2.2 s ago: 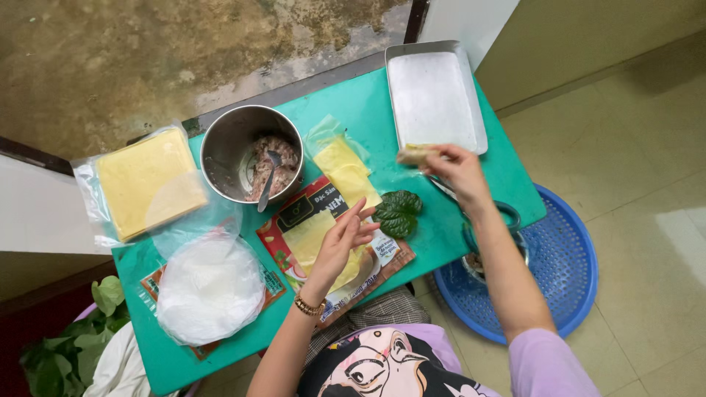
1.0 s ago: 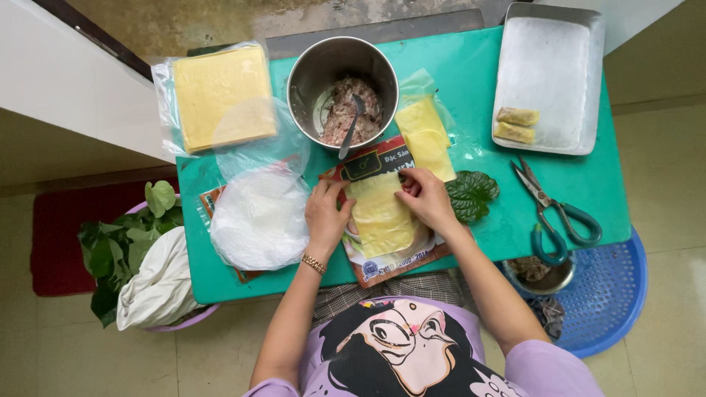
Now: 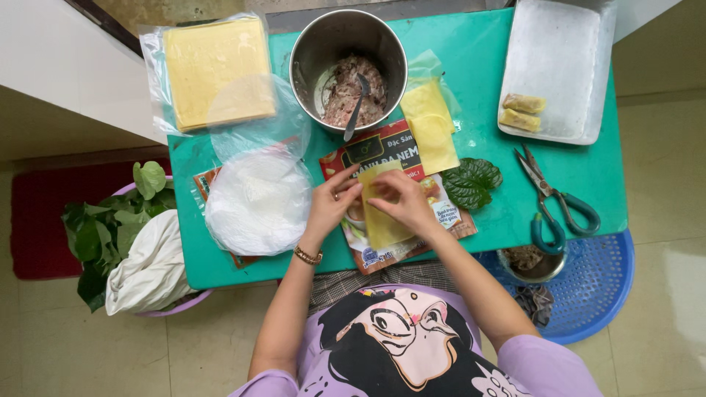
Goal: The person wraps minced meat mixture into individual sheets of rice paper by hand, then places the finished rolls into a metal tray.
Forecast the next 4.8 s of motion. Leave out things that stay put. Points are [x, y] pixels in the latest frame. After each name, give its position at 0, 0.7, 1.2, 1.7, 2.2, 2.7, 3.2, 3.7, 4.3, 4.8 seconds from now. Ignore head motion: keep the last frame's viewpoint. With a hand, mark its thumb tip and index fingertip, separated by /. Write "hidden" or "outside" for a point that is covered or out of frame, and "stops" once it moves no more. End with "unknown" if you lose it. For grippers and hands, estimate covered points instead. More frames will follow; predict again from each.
yellow rice paper sheet: [387, 205] [392, 205] [391, 206] [393, 205] [416, 195] [482, 166] [391, 158] stops
thin translucent yellow rice paper sheet: hidden hidden hidden hidden [369, 211] [366, 193] [364, 205] [387, 208] [386, 214] [392, 217]
translucent white rice paper piece: hidden hidden hidden hidden [353, 199] [323, 209] [318, 217] [300, 181] [311, 185] hidden
left hand: [360, 186]/[358, 165] [364, 192]/[363, 172] [369, 209]/[369, 180] [369, 203]/[371, 180] [337, 192]/[338, 190] [303, 201]/[305, 201] [297, 212]/[301, 213] [275, 186]/[279, 182] [300, 164]/[292, 146] [351, 194]/[347, 183]
right hand: [371, 202]/[374, 184] [376, 197]/[375, 181] [379, 198]/[377, 185] [382, 199]/[380, 192] [433, 183]/[431, 175] [518, 163]/[518, 155] [365, 204]/[369, 176] [407, 212]/[403, 204] [413, 224]/[420, 206] [420, 183]/[425, 175]

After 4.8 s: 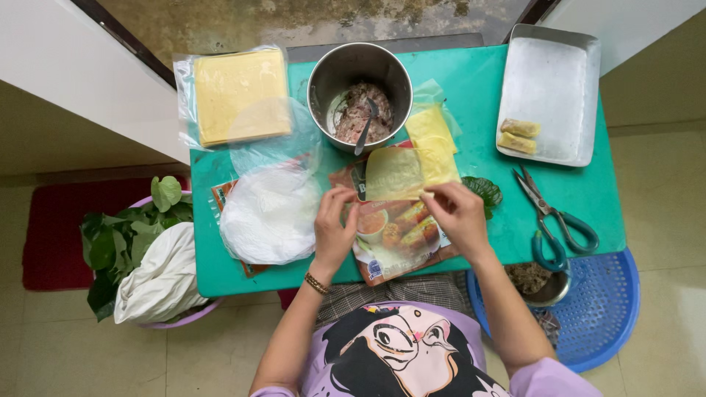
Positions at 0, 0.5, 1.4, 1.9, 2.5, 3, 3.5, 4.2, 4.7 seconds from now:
metal spoon: [365, 127] [381, 105] [352, 96] [342, 127] [347, 129] [342, 125] [398, 99] [434, 212] [416, 215]
steel pot of minced meat: [360, 96] [356, 91] [356, 80] stops
portion of minced meat: hidden hidden hidden hidden hidden hidden [346, 93] [401, 196] [385, 204]
left hand: [356, 206]/[353, 195] [343, 141]/[308, 118] [344, 139]/[314, 113] [342, 143]/[311, 117] [346, 141]/[313, 114] [345, 140]/[314, 112] [347, 139]/[315, 112] [392, 263]/[393, 241] [390, 266]/[394, 245]
right hand: [422, 196]/[426, 189] [381, 99]/[383, 94] [355, 103]/[353, 96] [350, 123]/[348, 121] [364, 129]/[352, 118] [348, 118]/[347, 118] [416, 86]/[406, 93] [467, 235]/[459, 225] [436, 231]/[430, 221]

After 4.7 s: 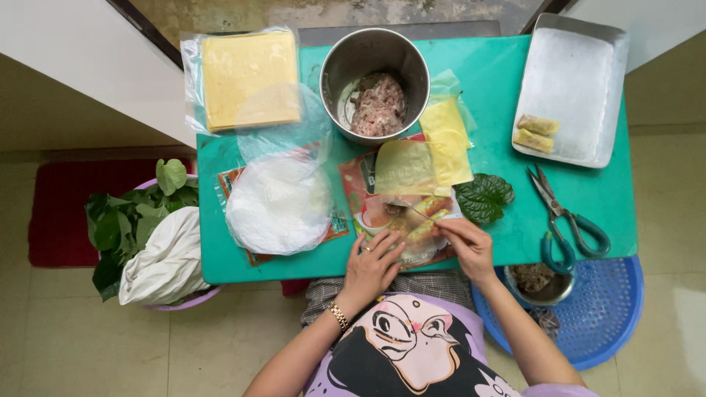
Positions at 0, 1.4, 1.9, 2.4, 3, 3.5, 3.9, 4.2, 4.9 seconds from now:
metal spoon: [425, 215] [407, 98] [439, 194] [436, 213] [426, 212] [446, 211] [441, 210] [439, 209] [460, 210]
portion of minced meat: [395, 204] [394, 198] [394, 198] [394, 199] [381, 201] [416, 196] [408, 197] [406, 196] [425, 195]
left hand: [397, 266]/[402, 245] [260, 196]/[253, 195] [310, 208]/[306, 205] [392, 246]/[395, 228] [390, 249]/[395, 232] [286, 215]/[275, 208] [267, 188]/[241, 176] [270, 181]/[255, 174] [267, 152]/[265, 152]
right hand: [445, 233]/[439, 223] [420, 96]/[418, 94] [470, 205]/[466, 199] [453, 220]/[452, 215] [453, 213]/[444, 211] [477, 215]/[465, 213] [474, 213]/[462, 211] [472, 211]/[461, 210] [493, 215]/[481, 213]

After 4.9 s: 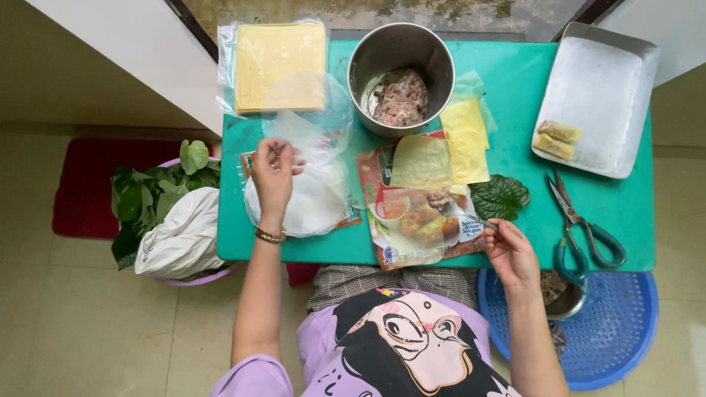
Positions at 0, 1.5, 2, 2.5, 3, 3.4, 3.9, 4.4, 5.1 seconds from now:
translucent white rice paper piece: [300, 141] [413, 211] [412, 217] [410, 216] [407, 214] stops
metal spoon: [472, 217] [470, 219] [468, 218] [450, 217] [438, 213] [446, 212] [446, 207] [459, 133] [420, 115]
portion of minced meat: [438, 200] [432, 199] [423, 201] [409, 200] stops
left hand: [289, 144]/[286, 144] [410, 215]/[403, 215] [410, 216]/[396, 215] [411, 221]/[395, 216] [411, 244]/[418, 230] [414, 246]/[418, 230] [411, 248]/[419, 231] [392, 228]/[396, 218] [388, 199]/[386, 194]
right hand: [506, 224]/[494, 222] [504, 225]/[493, 222] [495, 220]/[486, 217] [471, 222]/[465, 219] [443, 230]/[445, 229] [466, 227]/[465, 219] [466, 227]/[465, 219] [491, 165]/[486, 151] [439, 182]/[436, 175]

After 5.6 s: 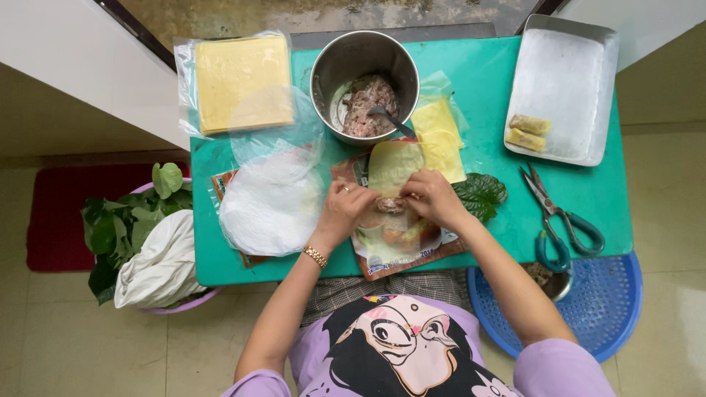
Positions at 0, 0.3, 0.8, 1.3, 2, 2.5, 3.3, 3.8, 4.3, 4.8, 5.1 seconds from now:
thin translucent yellow rice paper sheet: [392, 226] [391, 249] [388, 224] [390, 229] [391, 229] [391, 227] [389, 228] [394, 226] [394, 220] stops
portion of minced meat: [389, 205] [390, 225] hidden hidden hidden hidden hidden hidden hidden hidden hidden
left hand: [369, 203]/[376, 195] [366, 227]/[380, 217] [367, 205]/[374, 198] [384, 215]/[383, 203] [390, 214]/[393, 198] [386, 213]/[389, 196] [393, 214]/[388, 205] [390, 219]/[386, 205] [395, 215]/[392, 200] [378, 192]/[384, 210] [382, 192]/[386, 203]
right hand: [407, 200]/[406, 195] [407, 229]/[398, 218] [408, 203]/[406, 197] [407, 223]/[405, 215] [401, 214]/[399, 199] [401, 210]/[401, 200] [403, 221]/[399, 213] [414, 209]/[418, 207] [412, 194]/[412, 205] [419, 194]/[416, 205] [422, 194]/[418, 206]

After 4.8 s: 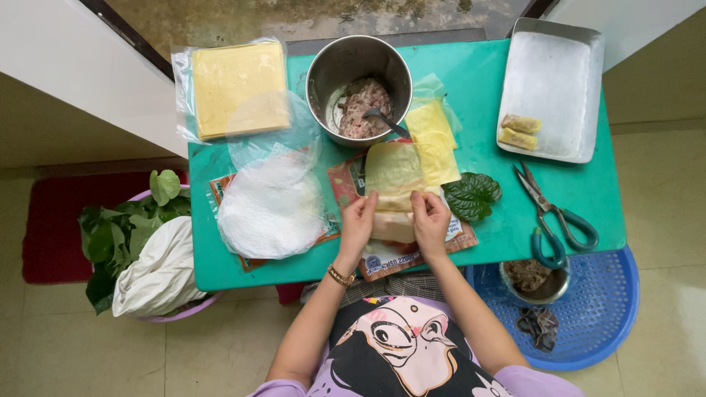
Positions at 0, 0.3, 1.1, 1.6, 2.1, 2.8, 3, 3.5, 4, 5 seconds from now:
left hand: [375, 193]/[381, 212] [378, 192]/[383, 204] [372, 199]/[367, 202] [371, 213]/[370, 199] [365, 206]/[363, 198] [367, 207]/[360, 209] [366, 207]/[360, 210] [367, 209]/[362, 200] [377, 211]/[374, 195] [373, 212]/[373, 198]
right hand: [415, 194]/[412, 205] [417, 195]/[414, 206] [410, 199]/[416, 199] [410, 206]/[413, 200] [406, 206]/[411, 199] [405, 216]/[410, 219] [404, 219]/[412, 215] [410, 198]/[414, 202] [401, 198]/[403, 196] [405, 207]/[402, 196]

